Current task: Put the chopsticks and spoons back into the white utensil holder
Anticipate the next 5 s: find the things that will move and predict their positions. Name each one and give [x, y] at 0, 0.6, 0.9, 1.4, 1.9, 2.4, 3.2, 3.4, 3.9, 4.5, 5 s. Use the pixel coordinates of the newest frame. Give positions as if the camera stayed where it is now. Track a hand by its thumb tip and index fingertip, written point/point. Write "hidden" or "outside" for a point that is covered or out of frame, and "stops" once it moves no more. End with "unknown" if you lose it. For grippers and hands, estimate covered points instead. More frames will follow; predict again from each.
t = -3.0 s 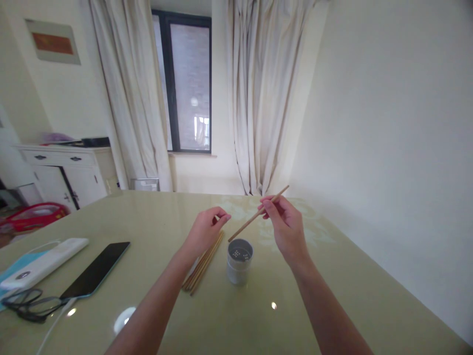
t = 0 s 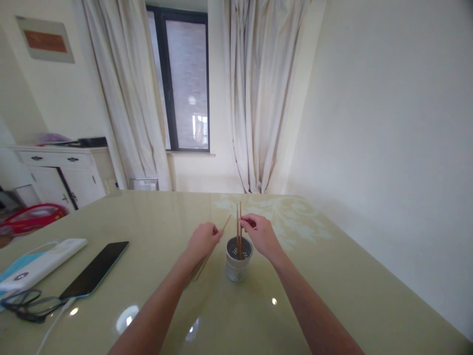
wooden chopstick: [213, 247] [235, 224] [255, 218] [249, 229] [246, 231] hidden hidden hidden hidden hidden hidden
wooden chopstick: hidden hidden hidden hidden [208, 256] [241, 224] [248, 231] [249, 231] [249, 231] hidden hidden
wooden chopstick: hidden hidden hidden hidden hidden hidden hidden hidden [208, 254] [236, 231] [257, 218]
left hand: [219, 233]/[217, 239] [238, 214]/[238, 219] [212, 232]/[212, 236] [210, 246]/[210, 245] [213, 240]/[211, 244] [234, 214]/[234, 223] [211, 247]/[210, 246] [210, 246]/[210, 245] [211, 248]/[212, 249] [244, 221]/[239, 223] [211, 241]/[210, 243]
right hand: [241, 221]/[238, 224] [247, 205]/[246, 211] [260, 201]/[260, 207] [251, 216]/[249, 227] [253, 213]/[254, 222] [254, 201]/[251, 208] [250, 219]/[248, 228] [250, 219]/[248, 227] [252, 216]/[252, 222] [244, 209]/[243, 216] [262, 203]/[261, 211]

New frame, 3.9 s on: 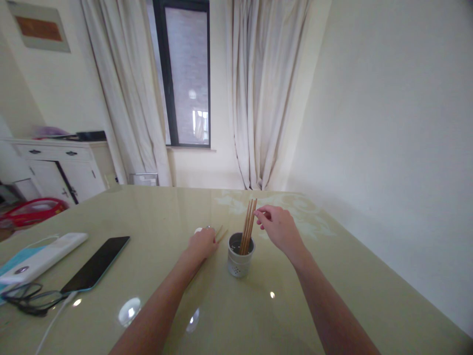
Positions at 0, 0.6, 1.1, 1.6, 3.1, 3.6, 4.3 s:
white ceramic spoon: hidden hidden hidden hidden [201, 238] [218, 205] [244, 237]
wooden chopstick: [210, 249] [240, 227] [261, 214] [254, 227] [254, 227] hidden hidden
wooden chopstick: hidden hidden hidden [210, 247] [255, 229] [254, 227] hidden
left hand: [213, 244]/[213, 244] [248, 217]/[243, 219] [213, 236]/[212, 239] [209, 239]/[209, 242] [202, 238]/[198, 237] [214, 209]/[207, 210] [234, 230]/[237, 231]
right hand: [255, 212]/[254, 218] [249, 205]/[247, 212] [266, 199]/[265, 207] [256, 217]/[257, 228] [254, 221]/[257, 232] [253, 203]/[255, 211] [247, 222]/[244, 229]

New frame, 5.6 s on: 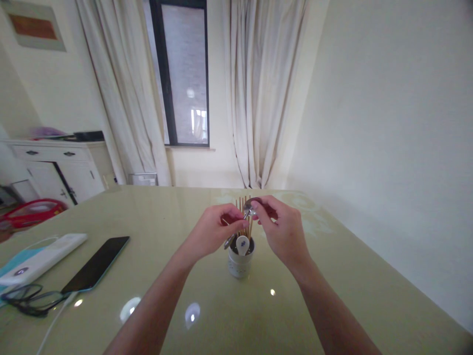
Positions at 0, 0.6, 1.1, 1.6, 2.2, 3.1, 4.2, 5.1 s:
white utensil holder: [240, 259] [240, 259] [240, 259] [240, 259] [240, 259] [247, 262] [293, 245] [293, 245]
white ceramic spoon: [242, 246] [242, 246] [242, 246] [242, 246] [242, 246] [247, 253] [299, 237] [299, 237]
metal spoon: [241, 223] [236, 239] [237, 235] [237, 235] [237, 235] [240, 239] [289, 223] [289, 223]
metal spoon: hidden [209, 242] [228, 221] [257, 220] [254, 233] [252, 231] [301, 220] [301, 220]
bunch of wooden chopsticks: [244, 223] [244, 223] [244, 223] [244, 223] [244, 223] [246, 223] [295, 212] [295, 212]
left hand: [249, 220]/[245, 223] [205, 244]/[207, 243] [234, 217]/[231, 219] [240, 232]/[234, 213] [244, 244]/[237, 236] [245, 273]/[244, 252] [243, 272]/[243, 268] [238, 281]/[237, 285]
right hand: [254, 202]/[249, 205] [236, 221]/[234, 226] [244, 205]/[243, 199] [263, 200]/[259, 202] [254, 226]/[260, 239] [237, 267]/[249, 242] [260, 253]/[264, 238] [237, 280]/[229, 271]

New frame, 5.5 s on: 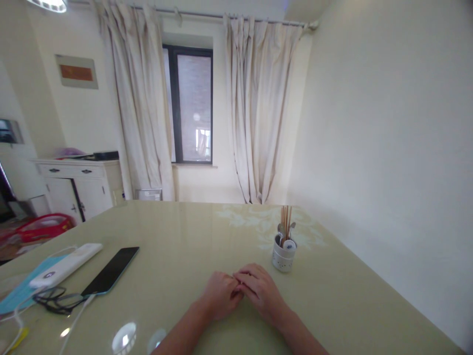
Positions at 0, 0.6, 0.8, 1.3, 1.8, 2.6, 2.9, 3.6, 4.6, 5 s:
white utensil holder: [284, 253] [283, 251] [278, 253] [239, 259] [212, 266] stops
white ceramic spoon: [289, 246] [288, 245] [282, 245] [243, 251] [214, 257] [216, 247] stops
metal spoon: [281, 233] [280, 232] [275, 232] [235, 237] [208, 244] [206, 246] [206, 246] [206, 246] [206, 239] [186, 242]
metal spoon: [290, 231] [290, 230] [284, 230] [245, 233] [219, 237] [212, 238] stops
bunch of wooden chopsticks: [286, 224] [284, 223] [279, 223] [241, 227] [214, 233] [178, 205] [174, 250] [184, 276] [188, 273] [188, 273]
left hand: [239, 289]/[236, 296] [239, 278]/[231, 294] [237, 271]/[228, 286] [219, 240]/[223, 239] [220, 216]/[220, 215] [160, 183]/[160, 185] [185, 210]/[183, 213] [203, 239]/[199, 245] [208, 226]/[205, 224] [193, 221]/[190, 222]
right hand: [236, 285]/[231, 276] [273, 247]/[291, 239] [270, 250]/[281, 243] [230, 264]/[241, 245] [204, 280]/[216, 256] [203, 281]/[214, 256] [204, 281]/[215, 256] stops

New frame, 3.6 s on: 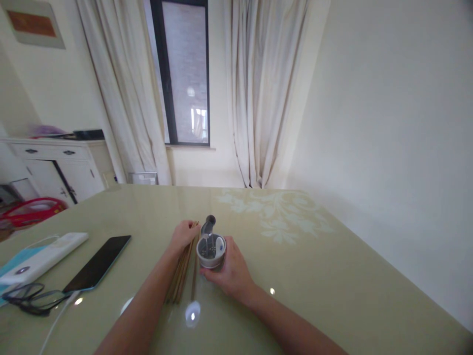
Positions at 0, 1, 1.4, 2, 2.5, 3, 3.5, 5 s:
white utensil holder: [211, 255] [215, 254] [215, 254] [215, 253] [215, 254] [215, 253] [215, 254] [223, 244]
white ceramic spoon: [220, 246] [220, 246] [220, 246] [220, 246] [220, 246] [220, 246] [220, 246] [195, 247]
metal spoon: [206, 237] [206, 231] [182, 233] [182, 252] stops
metal spoon: [211, 231] [211, 231] [211, 231] [211, 231] [171, 216] [174, 246] [171, 254] [171, 254]
left hand: [202, 226]/[198, 232] [208, 216]/[204, 213] [189, 209]/[187, 210] [209, 207]/[211, 212] [179, 193]/[174, 194] [195, 231]/[187, 235] [203, 221]/[202, 223] [198, 234]/[198, 234]
right hand: [204, 273]/[215, 247] [206, 270]/[218, 246] [206, 270]/[219, 247] [206, 269]/[218, 246] [206, 269]/[218, 246] [206, 269]/[218, 244] [206, 268]/[218, 245] [214, 258]/[227, 237]

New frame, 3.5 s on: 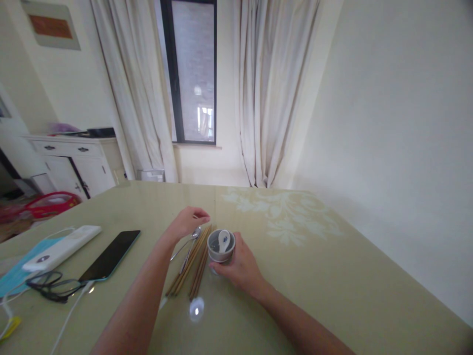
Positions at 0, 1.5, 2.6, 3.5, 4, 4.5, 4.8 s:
white utensil holder: [221, 251] [229, 242] [256, 259] [251, 263] [256, 264] stops
white ceramic spoon: [224, 241] [201, 244] [203, 238] [224, 244] [230, 249] [234, 252] [219, 238]
bunch of wooden chopsticks: [194, 262] [194, 262] [194, 262] [215, 267] [223, 270] [218, 272] [218, 272]
left hand: [210, 219]/[209, 221] [204, 231]/[204, 232] [245, 266]/[254, 237] [225, 256]/[225, 239] [224, 255]/[221, 255] [225, 256]/[221, 260] [212, 241]/[209, 244]
right hand: [213, 266]/[225, 244] [220, 256]/[233, 235] [254, 267]/[252, 243] [248, 278]/[253, 240] stops

